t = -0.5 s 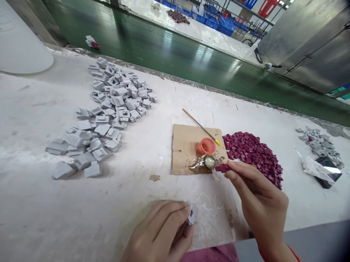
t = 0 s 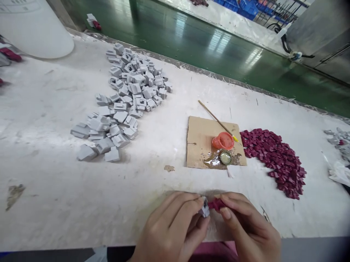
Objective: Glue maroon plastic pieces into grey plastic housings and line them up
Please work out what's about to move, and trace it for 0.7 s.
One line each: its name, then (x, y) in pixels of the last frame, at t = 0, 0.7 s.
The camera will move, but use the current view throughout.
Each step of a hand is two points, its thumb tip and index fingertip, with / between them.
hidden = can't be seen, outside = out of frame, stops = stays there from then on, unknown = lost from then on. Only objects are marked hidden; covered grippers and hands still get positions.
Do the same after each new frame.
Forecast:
maroon plastic piece: (216, 205) (208, 206)
right hand: (221, 209)/(221, 202) (215, 216)/(210, 213)

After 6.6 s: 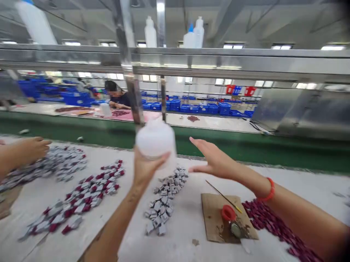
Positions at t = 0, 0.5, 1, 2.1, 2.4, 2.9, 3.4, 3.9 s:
large white glue bottle: (156, 148) (143, 154) (136, 158) stops
pile of maroon plastic pieces: (273, 226) (283, 228) (302, 237) (297, 247) (307, 254) outside (308, 261) (322, 257)
right hand: (191, 170)/(190, 142) (252, 203)/(250, 196) (272, 234)/(261, 224) outside/(306, 240) (317, 251)/(307, 223) (312, 233)/(286, 212) outside/(311, 246) outside/(326, 242)

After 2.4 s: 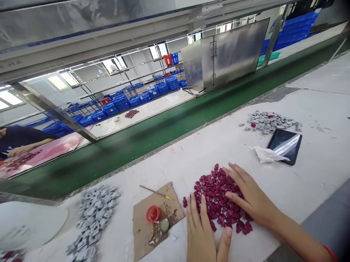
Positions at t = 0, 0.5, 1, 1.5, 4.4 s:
pile of maroon plastic pieces: (220, 199) (225, 204) (220, 207) (223, 201) (207, 202)
left hand: (224, 227)/(200, 197) (219, 199)/(204, 181) (214, 175)/(214, 171) (217, 215)/(212, 192) outside
right hand: (224, 193)/(219, 170) (216, 183)/(205, 171) (231, 242)/(221, 191) (234, 213)/(225, 184) (166, 226)/(155, 231)

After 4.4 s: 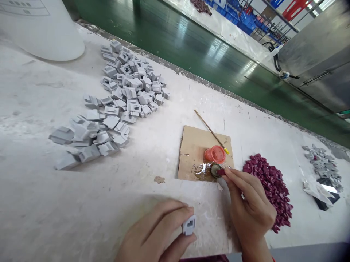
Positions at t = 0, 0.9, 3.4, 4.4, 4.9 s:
grey plastic housing: (189, 225) (183, 214) hidden hidden hidden
maroon plastic piece: (221, 172) (193, 216) hidden hidden hidden
maroon plastic piece: hidden hidden (268, 216) (224, 173) (220, 173)
left hand: (185, 227)/(192, 214) (185, 215)/(185, 214) (142, 188)/(155, 172) unknown
right hand: (227, 177)/(223, 174) (201, 218)/(199, 221) (264, 204)/(246, 213) (230, 176)/(228, 172) (227, 176)/(224, 173)

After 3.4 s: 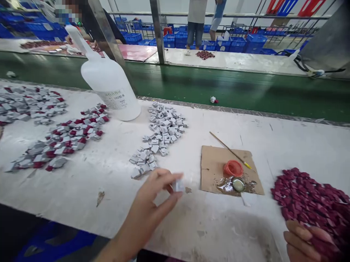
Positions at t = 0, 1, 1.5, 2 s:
grey plastic housing: (178, 186) hidden hidden (212, 242)
maroon plastic piece: (320, 246) (242, 185) stops
right hand: (309, 228)/(290, 240) (250, 189)/(245, 184) (248, 189)/(242, 185) (248, 189)/(240, 184)

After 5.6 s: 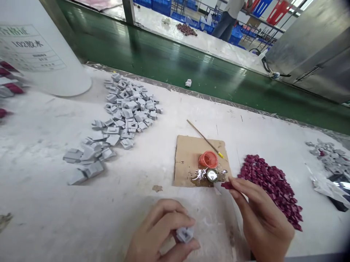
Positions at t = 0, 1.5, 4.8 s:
grey plastic housing: (184, 234) (190, 219) hidden
maroon plastic piece: (227, 186) (195, 221) hidden
left hand: (199, 239)/(194, 226) (188, 225)/(189, 218) (87, 163)/(86, 145)
right hand: (233, 191)/(231, 186) (204, 224)/(199, 224) unknown

